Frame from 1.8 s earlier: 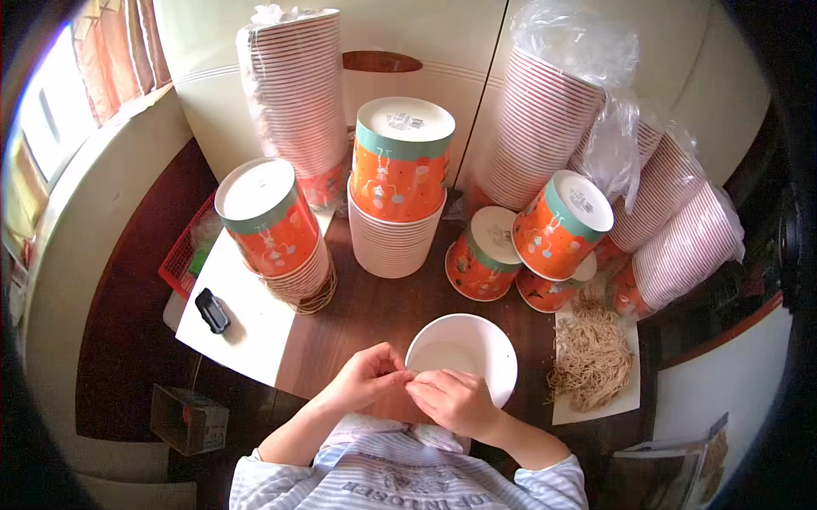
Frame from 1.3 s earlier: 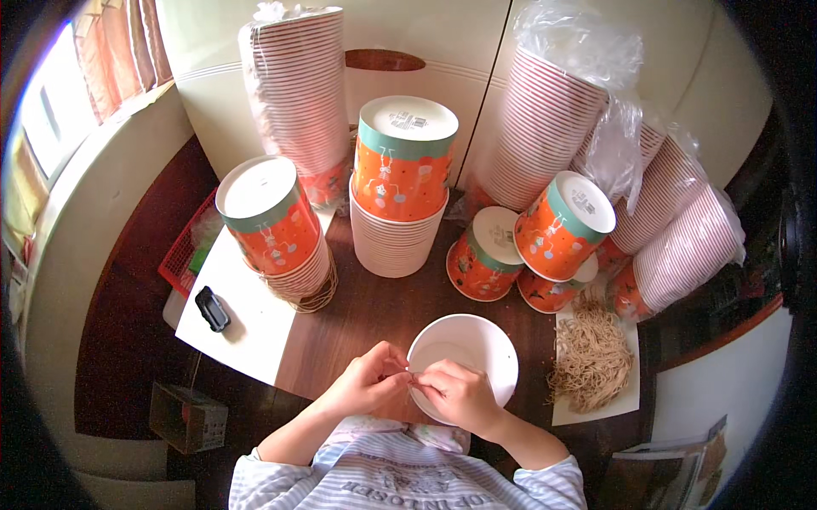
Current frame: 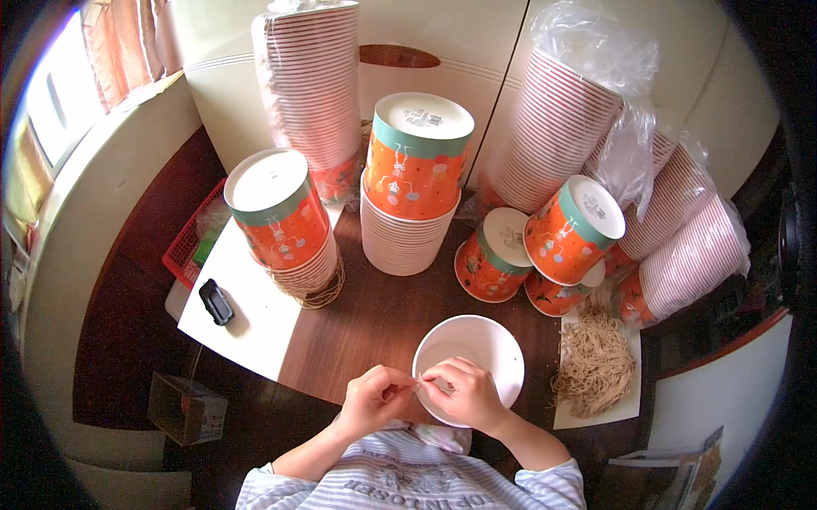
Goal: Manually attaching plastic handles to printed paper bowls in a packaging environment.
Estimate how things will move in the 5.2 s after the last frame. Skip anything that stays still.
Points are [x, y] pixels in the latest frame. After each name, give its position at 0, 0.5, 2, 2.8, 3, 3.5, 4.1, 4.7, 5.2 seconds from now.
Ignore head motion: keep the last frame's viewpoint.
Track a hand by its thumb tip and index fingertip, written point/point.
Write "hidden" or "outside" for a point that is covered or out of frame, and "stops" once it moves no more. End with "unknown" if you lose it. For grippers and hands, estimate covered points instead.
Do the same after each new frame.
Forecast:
tan twine handle: [419, 381] [421, 382] [416, 386] [413, 394] [413, 396] [413, 395] [394, 421] [405, 416] [407, 414]
left hand: [405, 392]/[407, 383] [410, 390]/[410, 382] [410, 390]/[406, 386] [406, 403]/[405, 401] [406, 403]/[404, 398] [403, 400]/[402, 392] [386, 413]/[384, 407] [397, 428]/[399, 418] [402, 422]/[404, 418]
right hand: [425, 384]/[429, 379] [426, 385]/[427, 378] [427, 386]/[428, 380] [419, 403]/[424, 399] [421, 400]/[427, 395] [423, 399]/[428, 395] [393, 454]/[401, 442] [391, 432]/[394, 428] [397, 430]/[398, 427]

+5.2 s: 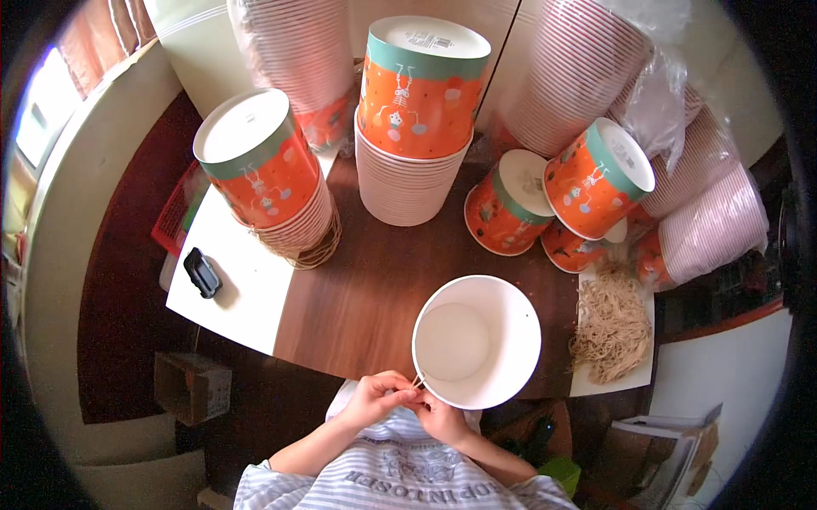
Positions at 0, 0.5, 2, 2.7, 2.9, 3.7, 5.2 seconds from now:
orange printed paper bowl: [476, 342] [480, 334] [486, 347] [499, 358] [500, 357] [495, 361] [484, 360]
tan twine handle: [417, 384] [421, 392] [520, 459] [516, 389] [509, 385] [477, 335] [473, 385]
left hand: [412, 393]/[414, 389] [428, 378]/[426, 383] [453, 412]/[470, 399] [480, 355]/[502, 335] [483, 352]/[499, 331] [465, 347]/[475, 337] [438, 318]/[449, 305]
right hand: [407, 401]/[408, 398] [412, 417]/[417, 415] [574, 438]/[550, 454] [556, 396]/[533, 404] [509, 405]/[479, 405] [476, 348]/[482, 339] [463, 329]/[468, 326]

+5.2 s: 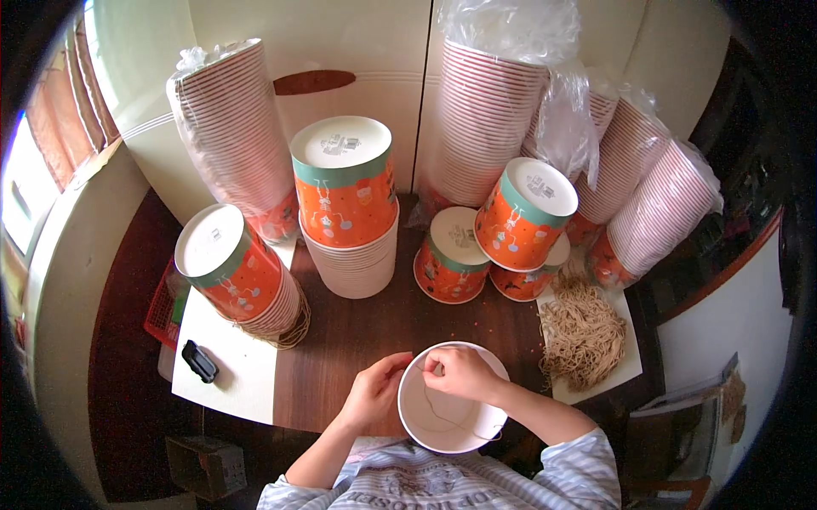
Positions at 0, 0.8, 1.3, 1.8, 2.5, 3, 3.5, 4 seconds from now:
orange printed paper bowl: [453, 398] [462, 361] stops
tan twine handle: [447, 421] [491, 352] [457, 369] [430, 372] [484, 353] [486, 356] stops
left hand: [402, 371]/[410, 358] [400, 385]/[402, 379] [374, 366]/[379, 370] [420, 381]/[424, 376] [408, 379]/[403, 377] [406, 381]/[407, 370] [411, 400]/[404, 385] [403, 384]/[402, 377]
right hand: [426, 376]/[431, 372] [424, 377]/[423, 370] [437, 382]/[431, 368] [442, 378]/[436, 373] [406, 423]/[412, 415] [419, 383]/[419, 376] [419, 384]/[430, 373] [424, 384]/[429, 375]

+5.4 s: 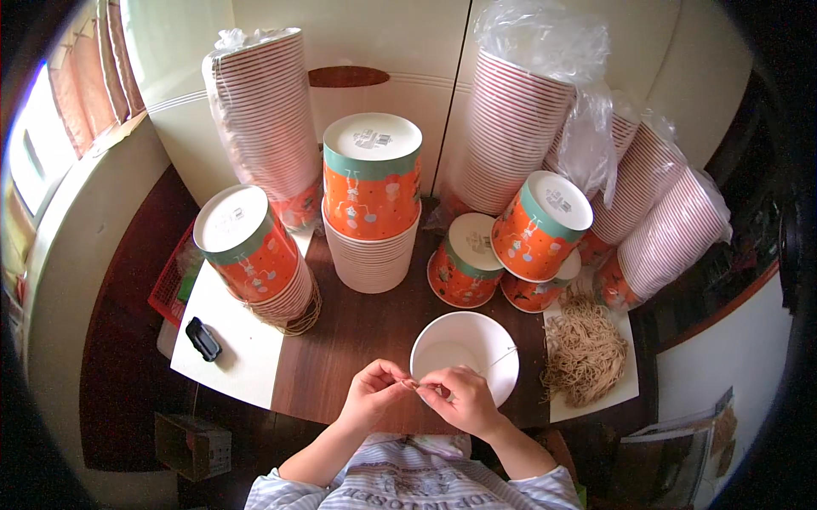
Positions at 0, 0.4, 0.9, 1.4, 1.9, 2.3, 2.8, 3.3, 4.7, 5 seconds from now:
tan twine handle: [492, 363] [490, 362] [490, 363] [490, 364] [487, 366] [487, 367] [486, 365] [493, 361] [431, 386] [431, 393]
left hand: [405, 383]/[400, 375] [405, 385]/[400, 376] [407, 386]/[402, 376] [414, 393]/[415, 391] [417, 386]/[414, 386] [410, 380]/[404, 378] [412, 382]/[404, 378] [425, 393]/[422, 383] [402, 392]/[405, 387] [421, 395]/[431, 391]
right hand: [421, 392]/[427, 382] [419, 394]/[424, 387] [428, 388]/[431, 383] [430, 385]/[435, 382] [428, 388]/[431, 383] [431, 389]/[434, 386] [430, 394]/[434, 390] [432, 383]/[434, 375] [431, 412]/[434, 396] [424, 418]/[424, 414]

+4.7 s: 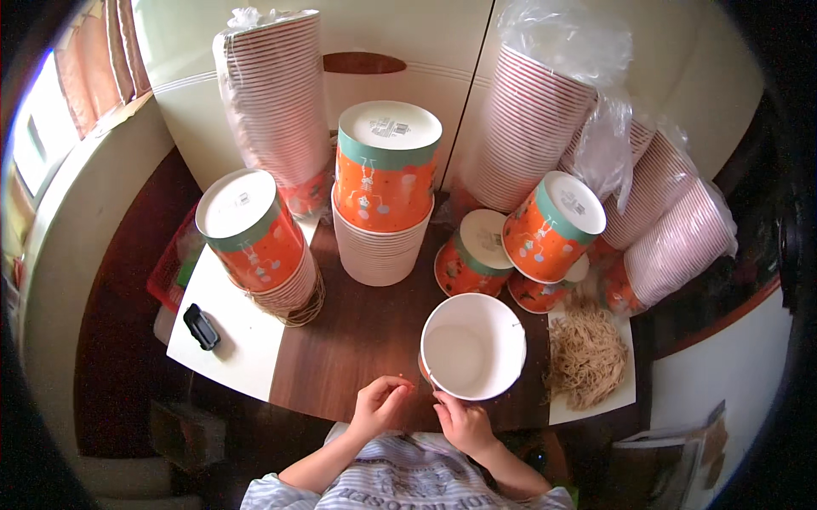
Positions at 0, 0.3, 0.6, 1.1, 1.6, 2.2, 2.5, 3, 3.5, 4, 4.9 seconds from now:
orange printed paper bowl: [472, 347] [472, 348] [467, 350] [471, 351] [480, 347] [478, 356] [441, 403] [231, 182] [245, 177] [258, 217] [263, 224]
tan twine handle: [434, 384] [434, 391] [433, 396] [423, 404] [431, 387] [446, 410] [464, 401] [252, 263] [261, 244] [277, 285] hidden
stack of orange bowls with twine handles: [260, 247] [260, 247] [260, 247] [260, 247] [260, 247] [260, 247] [260, 247] [260, 247] [260, 247] [260, 247] [262, 269]
left hand: [404, 388]/[407, 383] [424, 392]/[434, 389] [424, 397]/[432, 398] [425, 386]/[433, 388] [435, 377]/[437, 379] [416, 357]/[441, 343] [380, 377]/[386, 366] [189, 178]/[193, 161] [208, 178]/[222, 177] [221, 203]/[236, 203] [227, 237]/[248, 229]
right hand: [433, 410]/[437, 393] [425, 416]/[426, 412] [423, 415]/[423, 411] [429, 425]/[429, 425] [432, 418]/[426, 412] [455, 441]/[461, 436] [488, 441]/[489, 439] [283, 240]/[293, 143] [261, 221]/[287, 155] [277, 260]/[299, 204] [268, 273]/[296, 228]

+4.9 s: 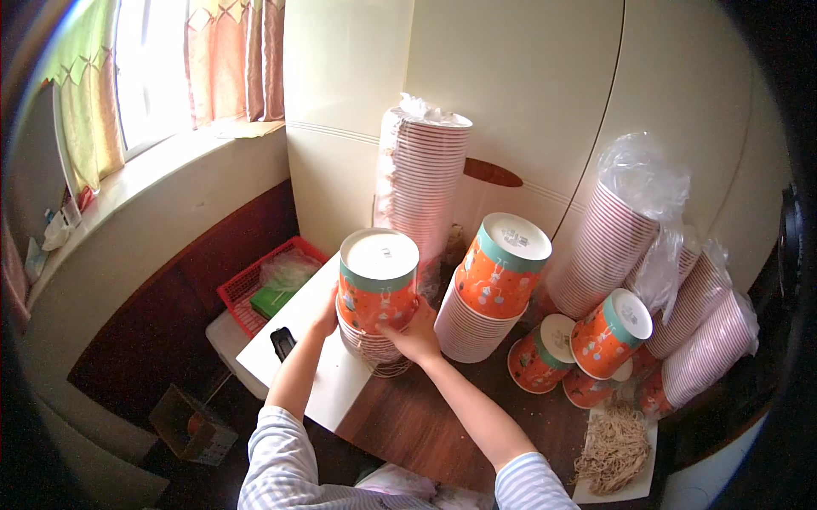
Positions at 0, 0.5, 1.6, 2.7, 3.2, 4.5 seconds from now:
stack of orange bowls with twine handles: [377, 319] [380, 314] [384, 312] [391, 311] [381, 309] [383, 310]
left hand: [335, 281]/[354, 281] [327, 322]/[331, 312] [346, 307]/[341, 301] [355, 301]/[346, 272] [359, 292]/[364, 280] [359, 286]/[362, 279]
right hand: [379, 324]/[412, 295] [388, 331]/[411, 297] [397, 341]/[421, 301] [478, 305]/[484, 287] [398, 331]/[397, 335] [397, 331]/[400, 339]

